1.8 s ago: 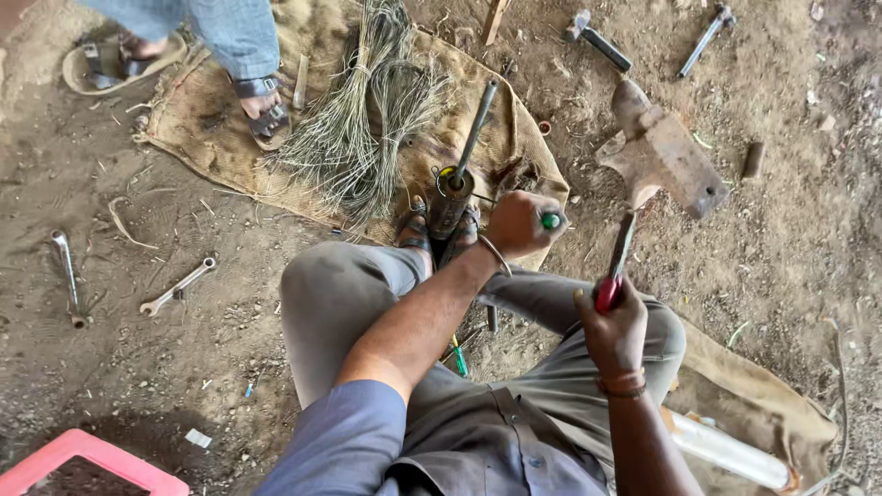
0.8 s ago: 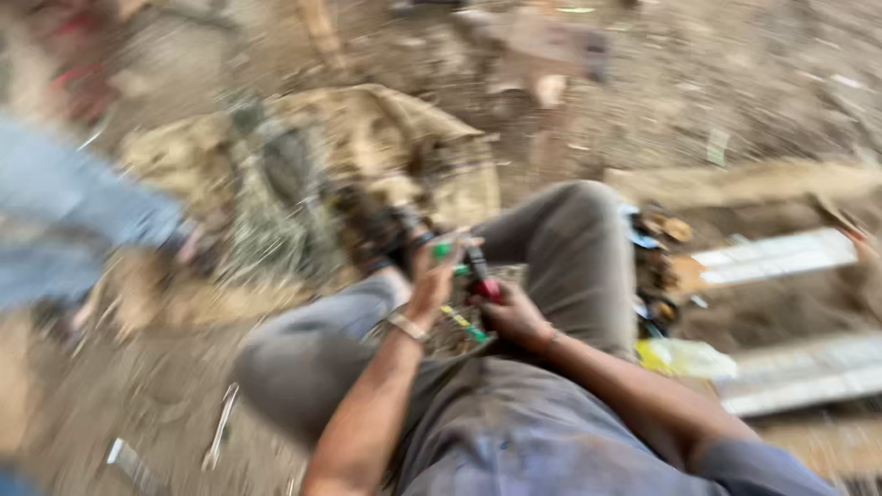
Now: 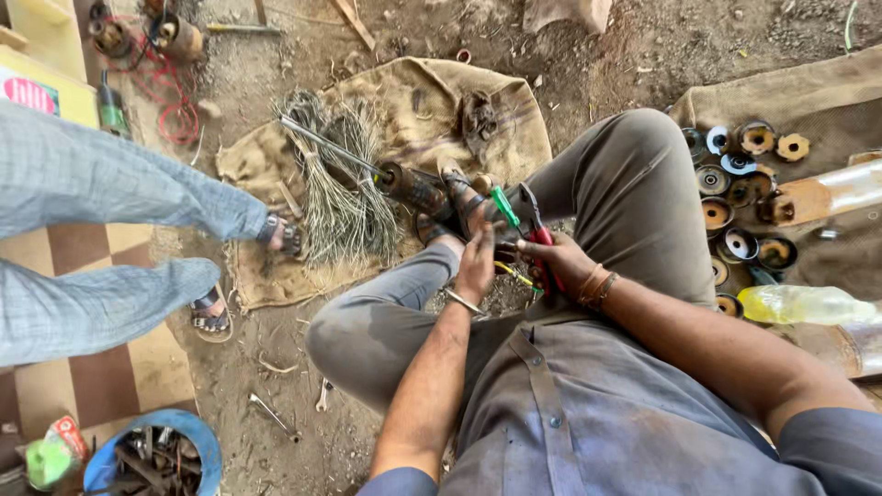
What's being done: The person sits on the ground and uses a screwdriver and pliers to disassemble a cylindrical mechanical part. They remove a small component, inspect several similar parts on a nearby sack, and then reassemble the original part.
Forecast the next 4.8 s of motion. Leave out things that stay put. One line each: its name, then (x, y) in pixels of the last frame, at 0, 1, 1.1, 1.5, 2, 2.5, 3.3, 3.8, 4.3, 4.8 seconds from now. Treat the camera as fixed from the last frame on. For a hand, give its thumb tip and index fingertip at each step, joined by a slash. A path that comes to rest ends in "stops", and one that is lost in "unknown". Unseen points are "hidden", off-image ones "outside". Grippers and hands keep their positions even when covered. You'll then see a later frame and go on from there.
red-handled pliers: (537, 234) (537, 239) (537, 244) (547, 254) (541, 263) (529, 257) (530, 260) (530, 261) (527, 263) (526, 268)
green-handled screwdriver: (507, 212) (509, 210) (509, 219) (520, 225) (511, 239) (497, 233) (480, 227) (499, 238) (497, 241) (494, 245)
rusty cylindrical rotor with shaft: (411, 189) (411, 189) (411, 189) (415, 209) (406, 215) (411, 212) (411, 212) (411, 212) (393, 219) (390, 221)
round metal collar with yellow mark: (386, 176) (386, 176) (386, 176) (395, 199) (375, 196) (248, 156) hidden hidden hidden hidden
left hand: (492, 233)/(495, 225) (493, 259)/(479, 251) (496, 259)/(481, 257) (417, 212)/(355, 207) (393, 186)/(364, 184) (299, 143)/(215, 167) (675, 183)/(626, 118) (394, 243)/(368, 243) (407, 228)/(378, 211) (378, 190)/(364, 182)
right hand: (519, 246)/(524, 251) (520, 250)/(526, 258) (521, 249)/(527, 256) (532, 261)/(536, 272) (529, 270)/(532, 276) (509, 266)/(519, 274) (504, 260)/(510, 266) (519, 270)/(522, 277) (516, 274)/(518, 282) (515, 277)/(519, 281)

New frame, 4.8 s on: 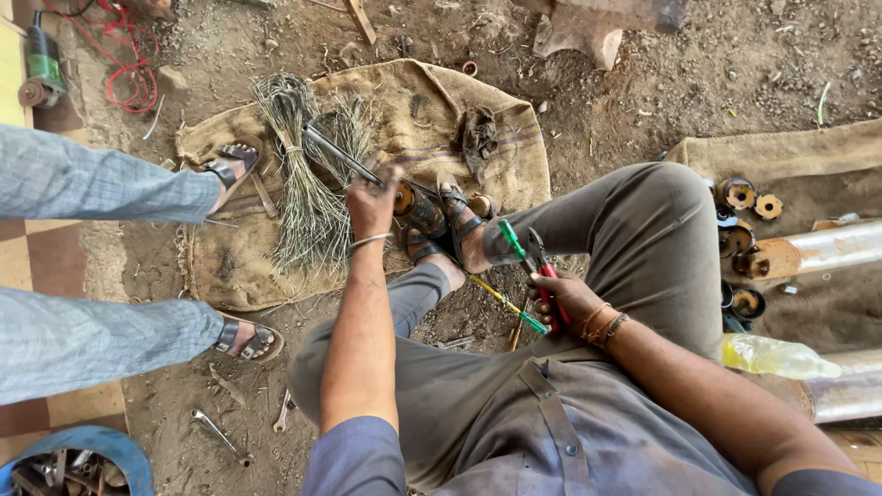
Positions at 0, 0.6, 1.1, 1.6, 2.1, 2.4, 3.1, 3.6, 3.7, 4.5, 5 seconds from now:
red-handled pliers: (544, 270) (550, 273) (557, 281) (566, 275) (474, 231) (471, 227) (458, 209) (451, 217) (452, 212) outside (877, 197)
green-handled screwdriver: (514, 242) (517, 246) (524, 247) (533, 240) (446, 233) (450, 226) (442, 207) (434, 215) (432, 207) outside (759, 138)
rusty cylindrical rotor with shaft: (418, 209) (428, 234) (429, 248) (414, 250) (397, 238) (389, 225) (392, 224) (390, 227) (389, 229) (395, 219) (429, 223)
left hand: (399, 172)/(382, 161) (333, 202)/(346, 211) (314, 229)/(324, 233) (301, 270)/(316, 268) (289, 277)/(302, 271) (276, 278)/(291, 274) (274, 268)/(292, 266) (273, 269)/(291, 267) (273, 270)/(287, 268) (293, 204)/(300, 204) (366, 174)/(369, 183)
right hand: (533, 278)/(535, 283) (535, 282)/(536, 288) (546, 283)/(541, 291) (555, 284)/(551, 289) (460, 247)/(462, 255) (468, 241)/(476, 243) (454, 222)/(460, 226) (446, 227)/(455, 233) (446, 221)/(454, 228) outside (804, 206)/(804, 194)

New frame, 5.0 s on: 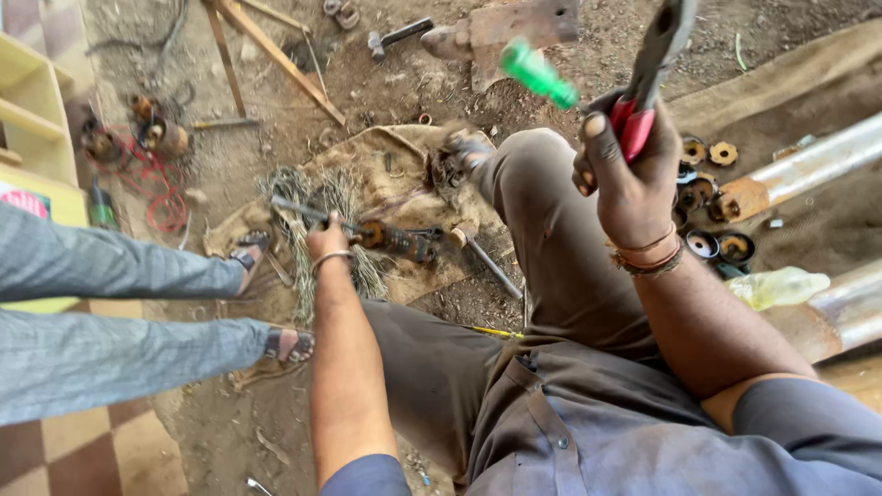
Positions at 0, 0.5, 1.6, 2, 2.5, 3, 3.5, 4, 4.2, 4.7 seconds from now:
red-handled pliers: (644, 94) (457, 224) (456, 277) (458, 283) (457, 281) (466, 282) (476, 281) (469, 277) (463, 282) (476, 312)
green-handled screwdriver: (544, 77) (423, 241) (469, 287) (474, 293) (463, 291) (466, 295) (477, 295) (469, 290) (464, 292) hidden
rusty cylindrical rotor with shaft: (397, 242) (387, 230) (381, 221) stops
left hand: (335, 215)/(341, 223) (335, 211)/(332, 212) (318, 223)/(306, 216) (325, 224)/(310, 215) (333, 237)/(321, 251) (360, 250)/(342, 248) (286, 243)/(314, 242) (352, 241)/(358, 251) (427, 260)/(418, 261) (451, 195)/(430, 199)
right hand: (597, 117)/(600, 109) (463, 241)/(464, 218) (475, 288)/(483, 273) (477, 289)/(488, 277) (486, 289)/(486, 278) (472, 289)/(489, 277) (490, 290)/(495, 274) (477, 283)/(493, 273) (474, 287)/(490, 278) (488, 307)/(488, 297)

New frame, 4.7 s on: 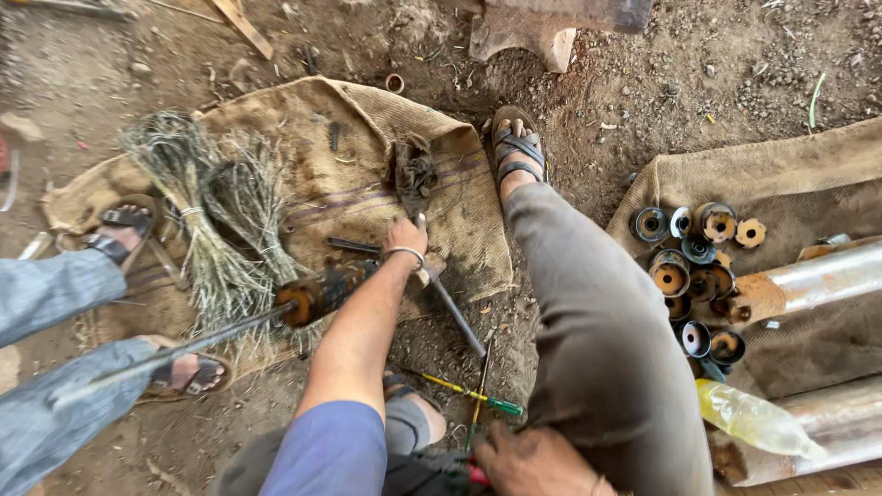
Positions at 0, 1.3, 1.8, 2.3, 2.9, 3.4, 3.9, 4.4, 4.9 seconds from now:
red-handled pliers: (471, 473) (426, 424) (442, 471) (326, 363) (228, 387) (328, 343) (329, 360) (342, 355) (372, 370)
dirty brown rag: (412, 168) (376, 335) (375, 371) (373, 408) (372, 406) (371, 405) (392, 415) (404, 411) (415, 423)
grey metal cup with rusty inside: (700, 417) (700, 417) (700, 417) (700, 417) (700, 417) (700, 417) (683, 393) (673, 399) (677, 403)
left hand: (424, 216)/(396, 213) (364, 313)/(364, 298) (424, 452)/(423, 421) (378, 399)/(363, 376) (317, 364)/(290, 362) (364, 368)/(332, 383) (374, 386)/(352, 385) (382, 387)/(357, 385) (404, 399)/(372, 399)
right hand: (489, 468)/(487, 445) (452, 449)/(457, 425) (451, 458)/(451, 442) (491, 495)/(551, 425) (638, 448)/(638, 445) (636, 384)/(646, 383) (645, 383)/(663, 380) (651, 379)/(657, 382) (672, 393)/(691, 396)

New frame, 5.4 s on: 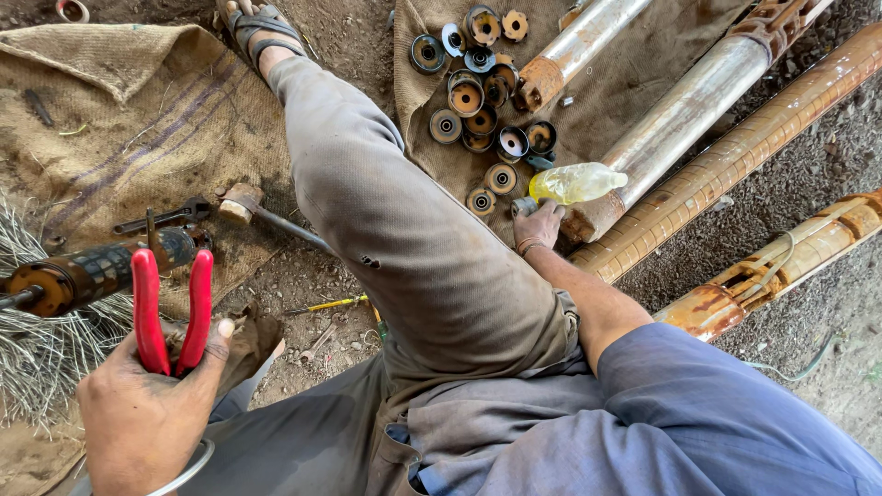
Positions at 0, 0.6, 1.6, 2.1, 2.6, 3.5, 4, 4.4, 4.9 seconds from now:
red-handled pliers: (172, 324) (186, 327) (183, 321) (201, 312) (205, 317) (186, 330) (191, 325) (204, 323) (216, 325)
black cup with rusty inside: (513, 142) (513, 142) (487, 136) (376, 247) (365, 234) (354, 204) stops
grey metal cup with rusty inside: (524, 209) hidden (526, 229) stops
rusty orange metal cup: (466, 96) (466, 96) (466, 96) (466, 96) (466, 96) (466, 96) (466, 96) (458, 99) (456, 161)
left hand: (227, 332)/(190, 352) (233, 334)/(195, 335) (223, 332)/(188, 342) (235, 328)/(202, 325) (234, 333)/(206, 322) (224, 344)/(187, 356) (228, 338)/(191, 336) (233, 334)/(194, 328) (245, 342)/(212, 331)
right hand: (523, 208)/(545, 200) (517, 202)/(539, 187) (480, 149)/(491, 154) (393, 304)/(417, 175) (384, 291)/(399, 182) (375, 294)/(378, 162) (422, 180)/(433, 155) (447, 144)/(454, 132) (452, 192)/(458, 190)

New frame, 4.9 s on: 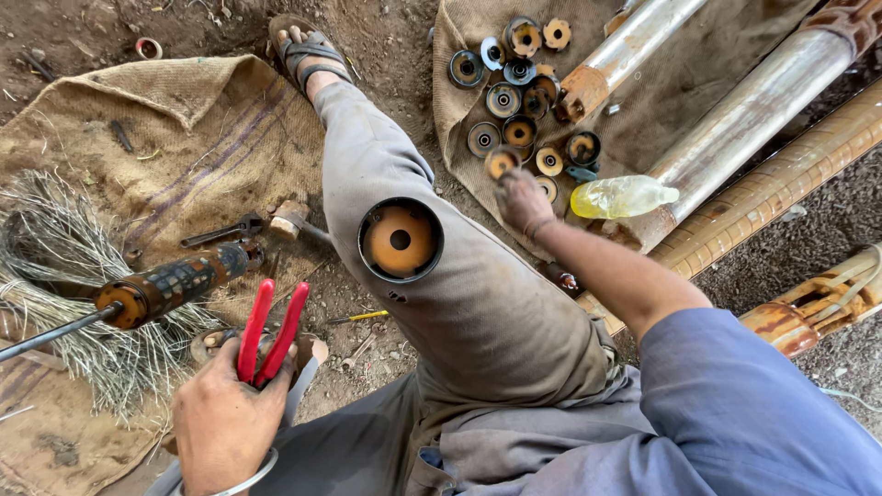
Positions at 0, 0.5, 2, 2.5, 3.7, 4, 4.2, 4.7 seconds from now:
red-handled pliers: (269, 339) (272, 340) (271, 346) (272, 336) (279, 327) stops
dark-rimmed rusty metal cup: (518, 132) (518, 132) (484, 104) (473, 93) stops
left hand: (294, 356)/(265, 344) (296, 358)/(264, 346) (291, 369)/(257, 365) (289, 360)/(258, 334) (292, 353)/(262, 320) (288, 358)/(260, 320) (293, 354)/(255, 316) (291, 352)/(263, 322)
right hand: (497, 195)/(503, 192) (503, 197)/(503, 185) (489, 119)/(491, 114) (470, 99)/(479, 69) (493, 237)/(485, 221) (503, 213)/(505, 207) (507, 170)/(518, 148) (549, 122)/(576, 69)

